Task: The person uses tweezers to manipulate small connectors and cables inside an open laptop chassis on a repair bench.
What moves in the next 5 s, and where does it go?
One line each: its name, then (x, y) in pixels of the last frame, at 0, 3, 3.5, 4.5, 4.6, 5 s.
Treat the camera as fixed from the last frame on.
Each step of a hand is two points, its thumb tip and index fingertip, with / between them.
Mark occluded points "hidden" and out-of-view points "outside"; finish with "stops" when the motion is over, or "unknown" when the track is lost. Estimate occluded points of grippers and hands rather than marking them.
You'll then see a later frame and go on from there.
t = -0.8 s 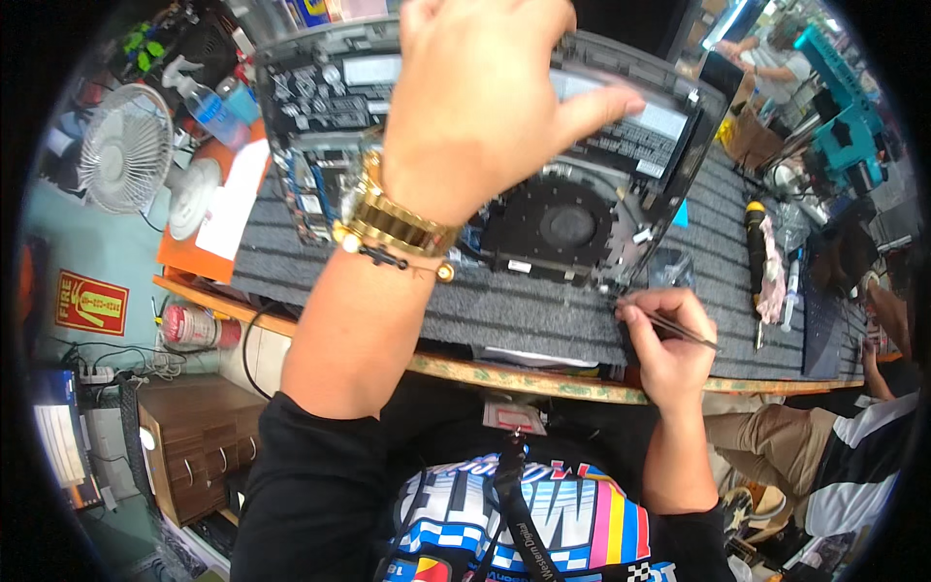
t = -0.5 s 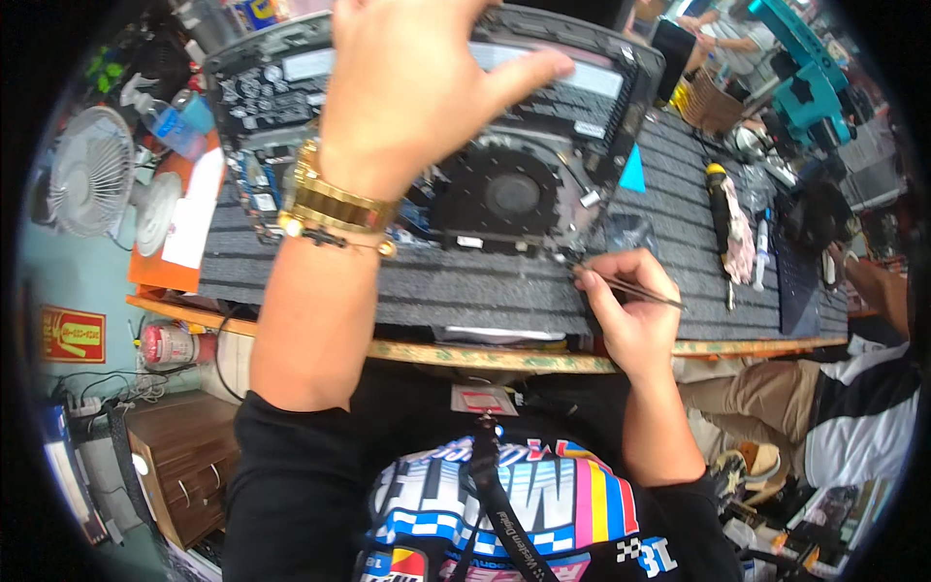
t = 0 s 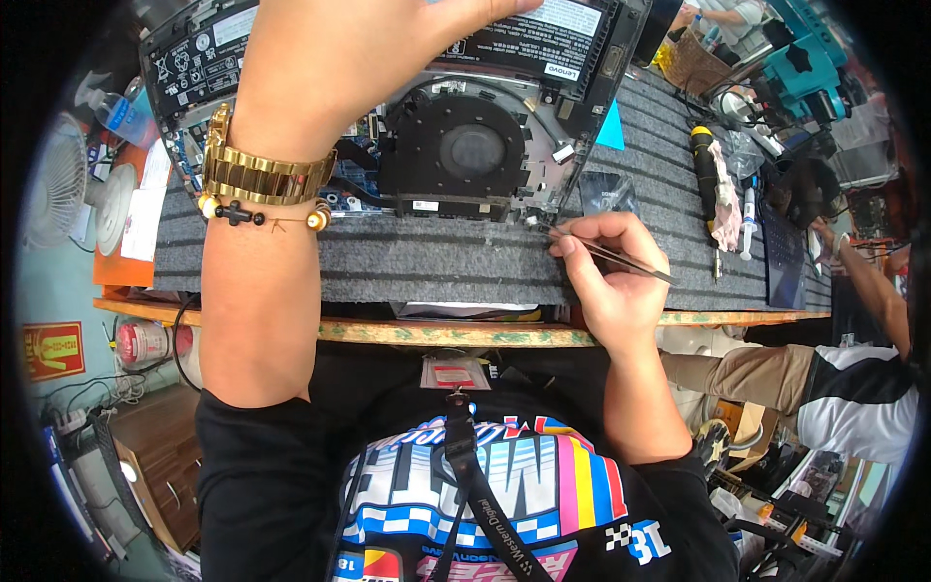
open laptop with exposed internals: (390, 99) hidden (384, 88) outside outside outside
metal tweezers: (614, 258) (620, 240) (598, 233) (681, 129) (681, 118) (661, 98)
right hand: (563, 240)/(573, 235) (568, 227)/(570, 225) (550, 228)/(550, 231) (649, 121)/(648, 121) (646, 109)/(645, 109) (631, 89)/(631, 91)

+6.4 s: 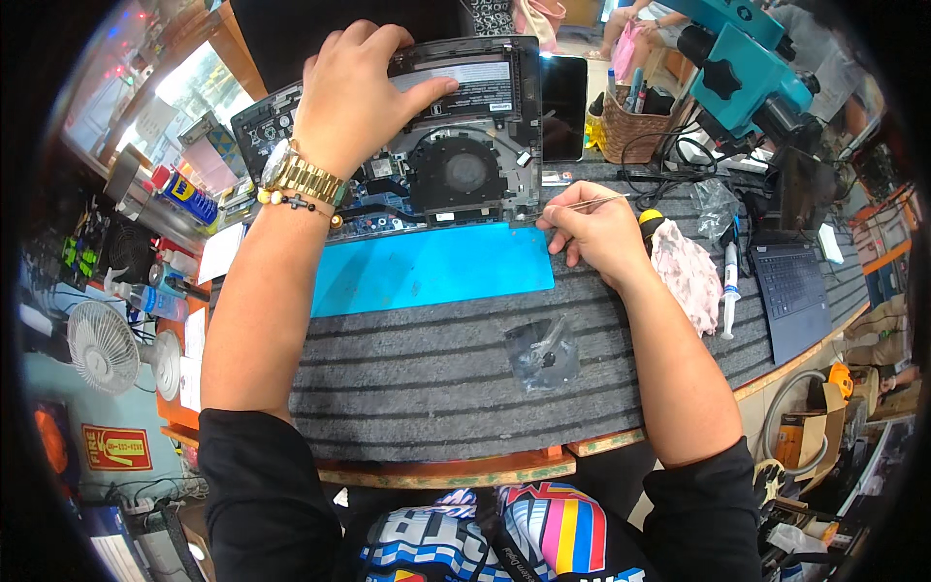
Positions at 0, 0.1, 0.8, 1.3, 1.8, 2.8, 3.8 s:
metal tweezers: (582, 204) (581, 204) (584, 207) hidden hidden (563, 198) (580, 200)
pink cloth: (687, 276) (687, 276) (687, 276) (687, 276) (710, 283) (711, 287) (689, 268)
left hand: (442, 84)/(406, 42) (441, 84)/(403, 44) (514, 124)/(477, 105) (669, 235)/(671, 234) (675, 242)/(668, 235) (668, 253)/(667, 246) (501, 194)/(498, 184)
right hand: (549, 211)/(549, 211) (548, 211)/(549, 211) (547, 214)/(550, 215) (542, 215)/(537, 188) (522, 209)/(526, 191) (525, 207)/(534, 207) (545, 207)/(548, 208)

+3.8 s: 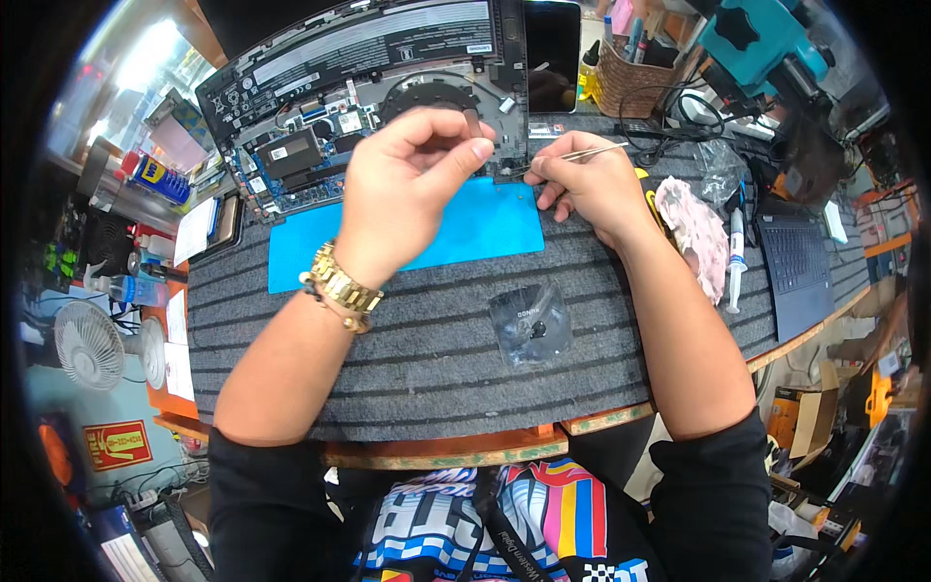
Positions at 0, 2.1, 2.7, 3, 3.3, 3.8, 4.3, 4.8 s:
metal tweezers: (474, 128) (472, 181) stops
left hand: (483, 145)/(480, 135) (487, 179)/(487, 178) (485, 180)/(486, 172) (491, 184)/(492, 176) stops

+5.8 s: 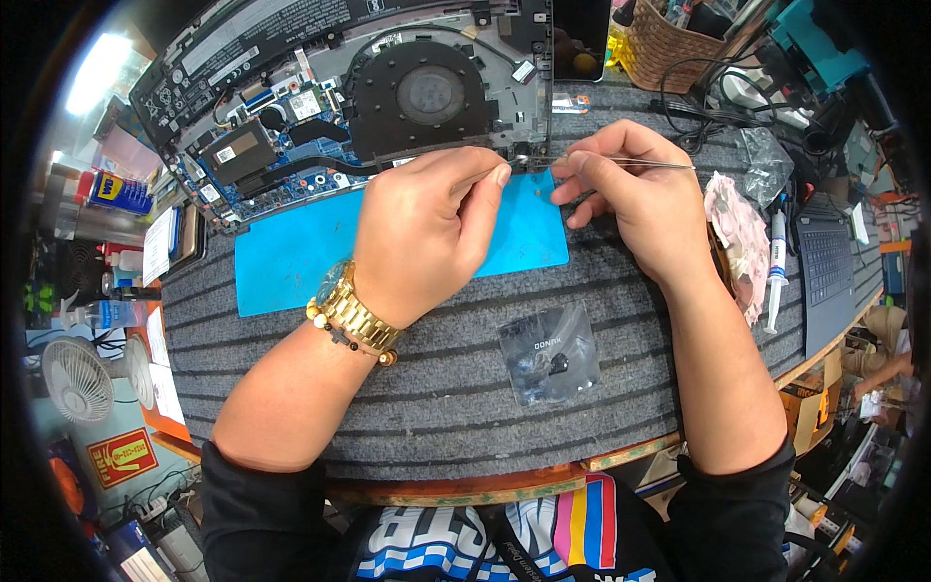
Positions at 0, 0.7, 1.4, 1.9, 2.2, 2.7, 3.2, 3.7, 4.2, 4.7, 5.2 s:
metal tweezers: (617, 162) (618, 159) (648, 158) (659, 158) (655, 160) (664, 193) (656, 210) (662, 236) (755, 186) (764, 192) (776, 196)
metal tweezers: (483, 175) (486, 173) (484, 174) (450, 167) (432, 189) (501, 198) (522, 233) (525, 227) (485, 202) (576, 158) (529, 131)
left hand: (501, 175)/(501, 174) (496, 172)/(496, 169) (502, 172)/(497, 167) (478, 159)/(475, 163) (464, 170)/(482, 178) (519, 205)/(534, 173) (519, 219)/(526, 210) (519, 237)/(504, 233) (543, 200)/(530, 191) (615, 180)/(613, 161) (631, 170)/(632, 163)
right hand: (576, 156)/(572, 158) (586, 152)/(576, 154) (606, 154)/(597, 153) (646, 143)/(632, 146) (650, 147)/(629, 147) (634, 195)/(631, 175) (619, 220)/(614, 204) (641, 240)/(633, 233) (756, 177)/(743, 167) (744, 186)/(742, 174) (770, 193)/(762, 183)

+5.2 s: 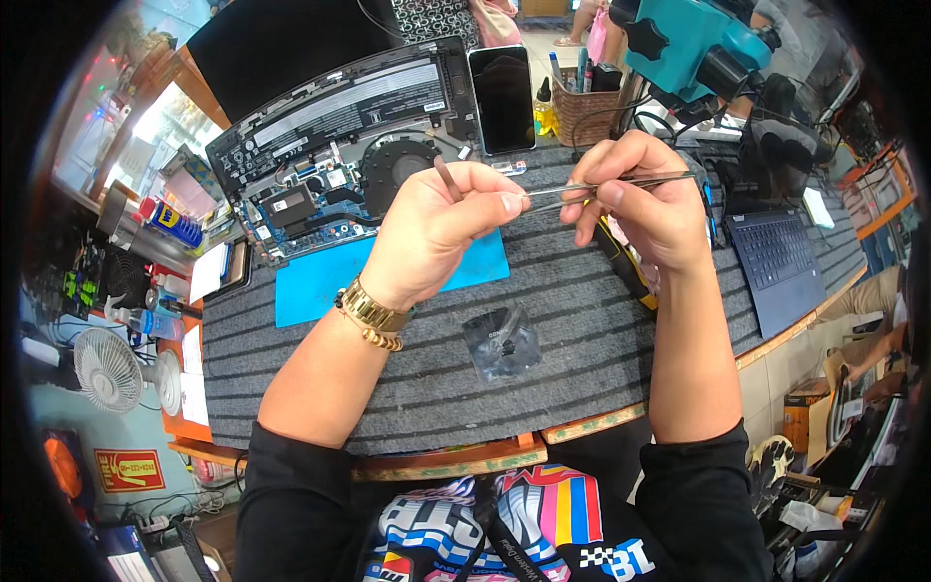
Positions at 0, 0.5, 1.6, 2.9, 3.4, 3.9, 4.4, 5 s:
metal tweezers: (611, 186) (599, 187) (625, 140) (561, 196) (548, 203) (542, 207) stops
metal tweezers: (452, 188) (447, 182) (495, 185) (423, 231) (428, 217) (418, 217) (430, 221) (445, 222)
left hand: (510, 199)/(515, 196) (502, 205)/(507, 198) (532, 199)/(526, 202) (443, 231)/(443, 238) (448, 219)/(449, 227) (439, 215)/(438, 227) (447, 219)/(445, 220) (455, 217)/(456, 210)
right hand: (603, 186)/(600, 182) (604, 183)/(589, 176) (622, 130)/(605, 125) (525, 205)/(525, 197) (522, 206)/(516, 202) (515, 209)/(510, 205) stops

